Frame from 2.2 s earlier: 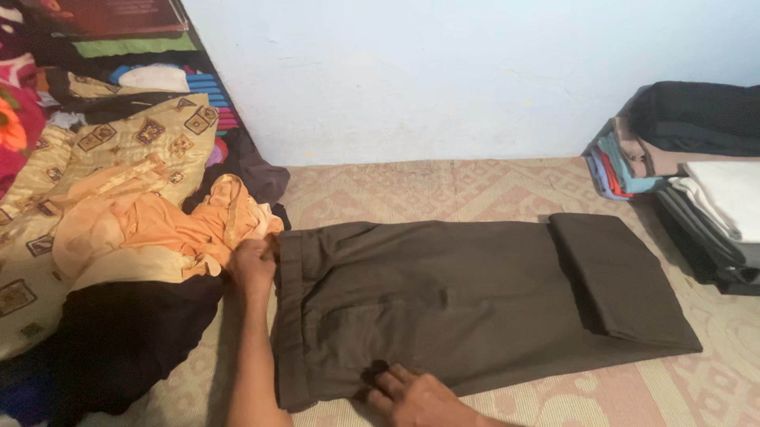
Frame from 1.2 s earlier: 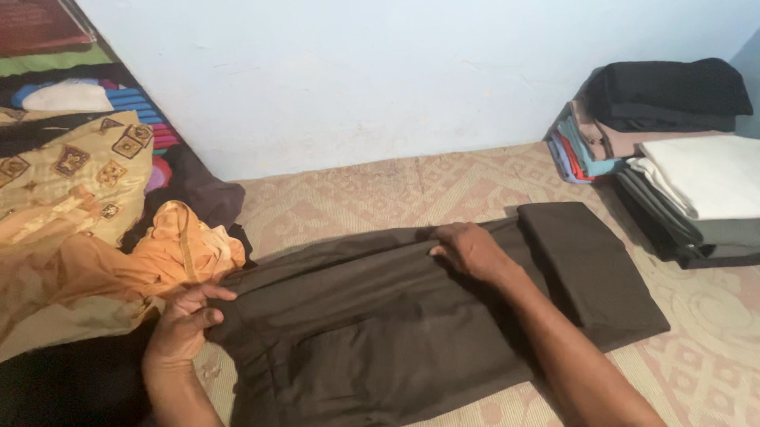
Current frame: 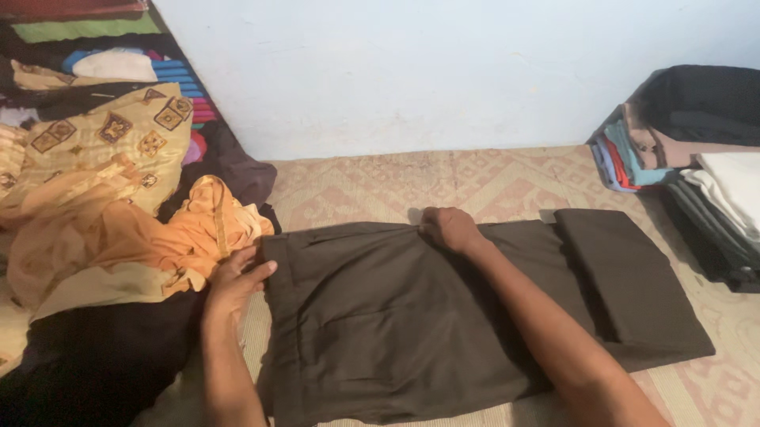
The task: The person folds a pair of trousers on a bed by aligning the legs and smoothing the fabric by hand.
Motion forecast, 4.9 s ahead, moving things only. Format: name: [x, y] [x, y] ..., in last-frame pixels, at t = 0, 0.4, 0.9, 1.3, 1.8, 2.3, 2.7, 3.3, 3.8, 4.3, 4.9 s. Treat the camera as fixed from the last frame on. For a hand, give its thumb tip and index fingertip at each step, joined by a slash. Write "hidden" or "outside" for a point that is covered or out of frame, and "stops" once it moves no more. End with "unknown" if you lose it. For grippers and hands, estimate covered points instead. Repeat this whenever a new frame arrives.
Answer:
dark brown trousers: [469, 314] [476, 316] [478, 310] [482, 310] [480, 316] [485, 315] [490, 294] [496, 297] [502, 302] [503, 295] [503, 296]
left hand: [272, 267]/[257, 250] [289, 274]/[287, 263] [284, 268]/[274, 273] [258, 259]/[247, 257] [290, 259]/[272, 255] [306, 250]/[268, 219] [310, 229]/[277, 204] [290, 373]/[283, 364] [325, 298]/[306, 270] [329, 319]/[298, 325] [302, 320]/[300, 316]
right hand: [423, 229]/[429, 225] [430, 252]/[434, 224] [409, 402]/[399, 331] [390, 334]/[402, 325] [610, 233]/[630, 226] [632, 240]/[644, 244] [651, 239]/[676, 223] [541, 331]/[551, 278] [544, 328]/[561, 276] stops

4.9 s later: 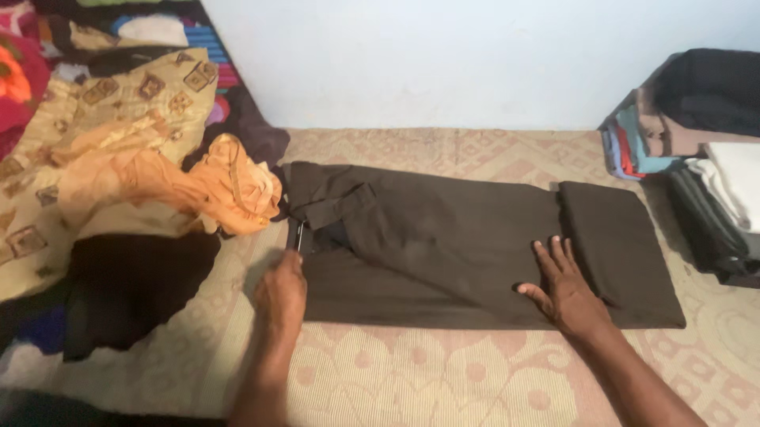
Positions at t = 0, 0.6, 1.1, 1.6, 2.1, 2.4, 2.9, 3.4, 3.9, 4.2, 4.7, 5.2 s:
dark brown trousers: [477, 253] [476, 256] [473, 258] [475, 258] [472, 257] [469, 258] [479, 258] [472, 258] [461, 260] [424, 267] [435, 265] [465, 266]
left hand: [294, 260]/[293, 257] [311, 236]/[286, 223] [353, 191]/[349, 199] [294, 279]/[277, 280] [297, 282]/[269, 267] [471, 250]/[457, 207] [314, 226]/[289, 210] [297, 215]/[291, 225] [292, 223]/[274, 235] [256, 240]/[240, 252] [258, 250]/[229, 248] [404, 245]/[395, 226]
right hand: [517, 289]/[539, 243] [516, 290]/[539, 245] [517, 292]/[540, 247] [515, 290]/[539, 245] [514, 288]/[539, 242] [513, 289]/[538, 243] [514, 286]/[539, 242] [512, 287]/[539, 242] [510, 288]/[538, 243] [479, 314]/[488, 264] [655, 251]/[649, 235] [612, 280]/[631, 256]

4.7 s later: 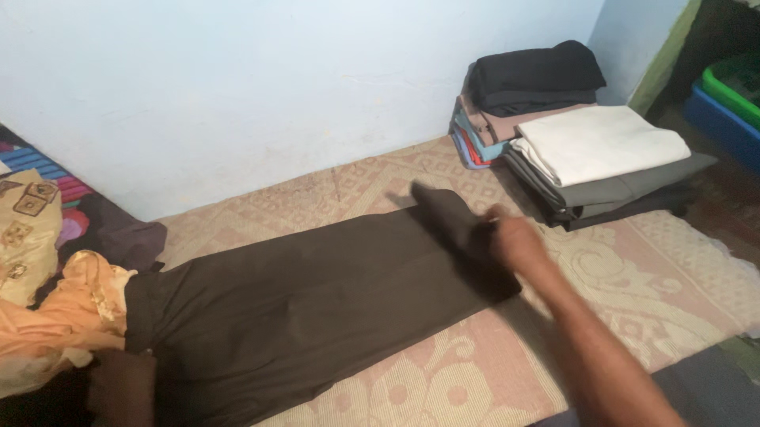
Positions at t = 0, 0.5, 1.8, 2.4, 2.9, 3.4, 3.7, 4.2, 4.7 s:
dark brown trousers: [332, 302] [359, 293] [380, 285] [380, 287] [374, 291] [378, 289] [373, 290] [371, 294] [380, 287]
left hand: [150, 353]/[114, 363] [299, 293]/[285, 278] [300, 292]/[291, 279] [300, 292]/[288, 278] [292, 295]/[285, 280] [296, 293]/[283, 284] [286, 283]/[278, 273] [290, 282]/[295, 284] [291, 287]/[286, 285]
right hand: [498, 227]/[491, 215] [479, 261]/[486, 236] [618, 166]/[619, 156] [529, 215]/[536, 208] [361, 267]/[359, 242] [400, 269]/[416, 253] [407, 263]/[425, 236] [338, 272]/[343, 256] [345, 277]/[358, 262]

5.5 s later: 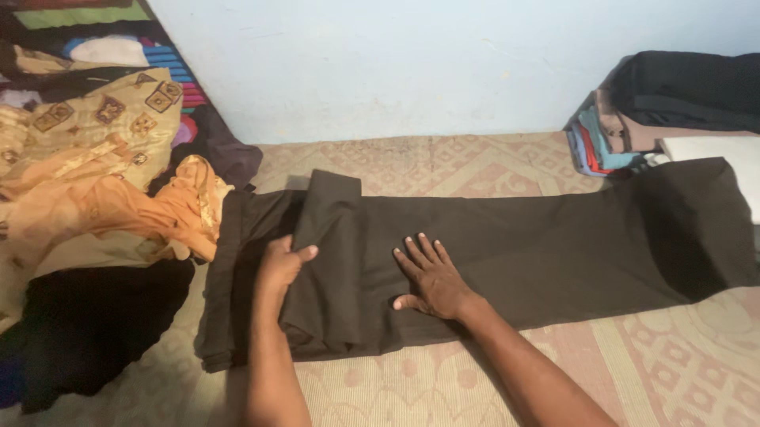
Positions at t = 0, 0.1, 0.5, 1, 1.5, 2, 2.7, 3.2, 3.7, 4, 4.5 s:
dark brown trousers: [475, 267] [476, 265] [476, 264] [478, 264] [481, 262] [476, 263] [479, 265] [477, 266] [475, 266] [470, 268] [459, 271]
left hand: [313, 249]/[312, 242] [298, 253]/[291, 246] [303, 257]/[289, 247] [308, 252]/[292, 237] [214, 300]/[207, 284] [222, 356]/[205, 360] [220, 300]/[216, 299] [410, 242]/[384, 221] [398, 189]/[367, 176] [402, 184]/[377, 164] [411, 240]/[401, 221]
right hand: [394, 308]/[399, 250] [393, 308]/[398, 249] [387, 317]/[391, 255] [363, 373]/[355, 329] [374, 322]/[377, 265] [381, 306]/[391, 250] [375, 317]/[384, 256] [376, 315]/[387, 256] [383, 310]/[387, 253] [382, 312]/[398, 249] [414, 270]/[405, 242]

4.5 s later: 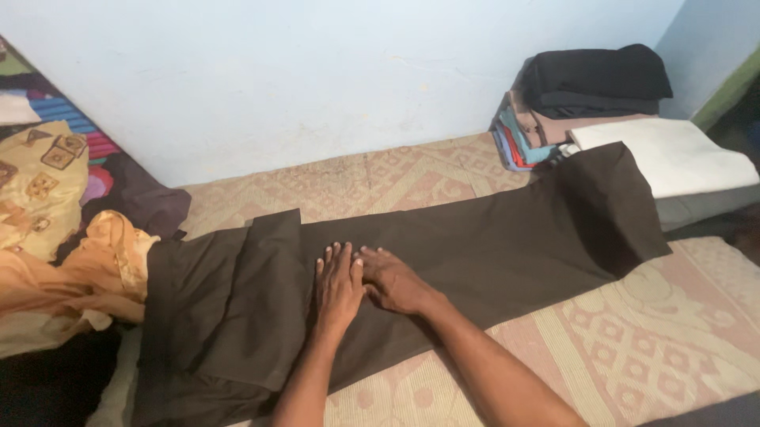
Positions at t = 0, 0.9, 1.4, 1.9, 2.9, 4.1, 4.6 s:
dark brown trousers: [410, 285] [391, 291] [389, 289] [396, 282] [392, 284] [386, 286] [393, 291]
left hand: [358, 262]/[346, 244] [358, 269]/[343, 247] [359, 269]/[342, 248] [359, 268]/[344, 247] [366, 271]/[343, 248] [371, 274]/[346, 246] [498, 423]/[516, 370]
right hand: [365, 293]/[351, 266] [367, 329]/[363, 266] [500, 252]/[514, 227] [459, 228]/[475, 194] [473, 243]/[485, 214] [454, 304]/[465, 253] [491, 272]/[519, 242]

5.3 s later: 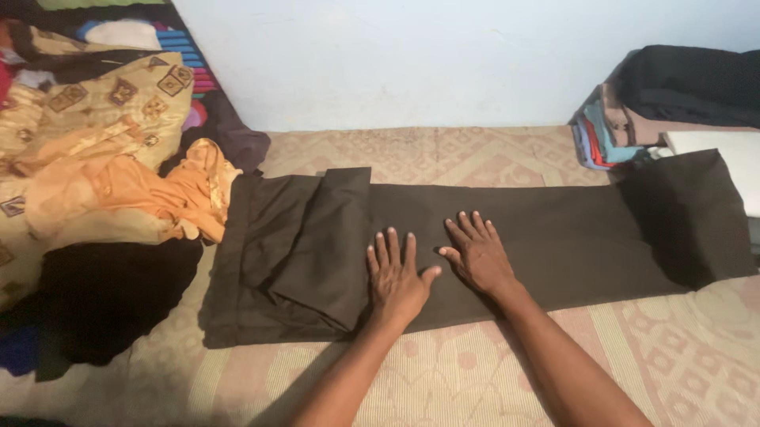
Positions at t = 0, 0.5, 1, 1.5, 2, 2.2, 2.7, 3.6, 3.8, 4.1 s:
dark brown trousers: [475, 254] [486, 254] [491, 253] [491, 256] [493, 258] [491, 257] [490, 258] [481, 253] [478, 253] [484, 254]
left hand: [438, 270]/[407, 236] [339, 348]/[309, 334] [186, 322]/[172, 318] [311, 267]/[292, 264] [413, 268]/[395, 259] [380, 265]/[358, 255] [395, 255]/[376, 245] [425, 231]/[425, 223] [379, 231]/[368, 227] [408, 240]/[389, 222]
right hand: [441, 250]/[450, 220] [439, 257]/[450, 222] [439, 256]/[451, 221] [441, 258]/[452, 223] [454, 239]/[460, 224] [454, 235]/[459, 223] [450, 240]/[449, 233] [506, 231]/[516, 221] [514, 236]/[527, 221] [471, 235]/[473, 222]

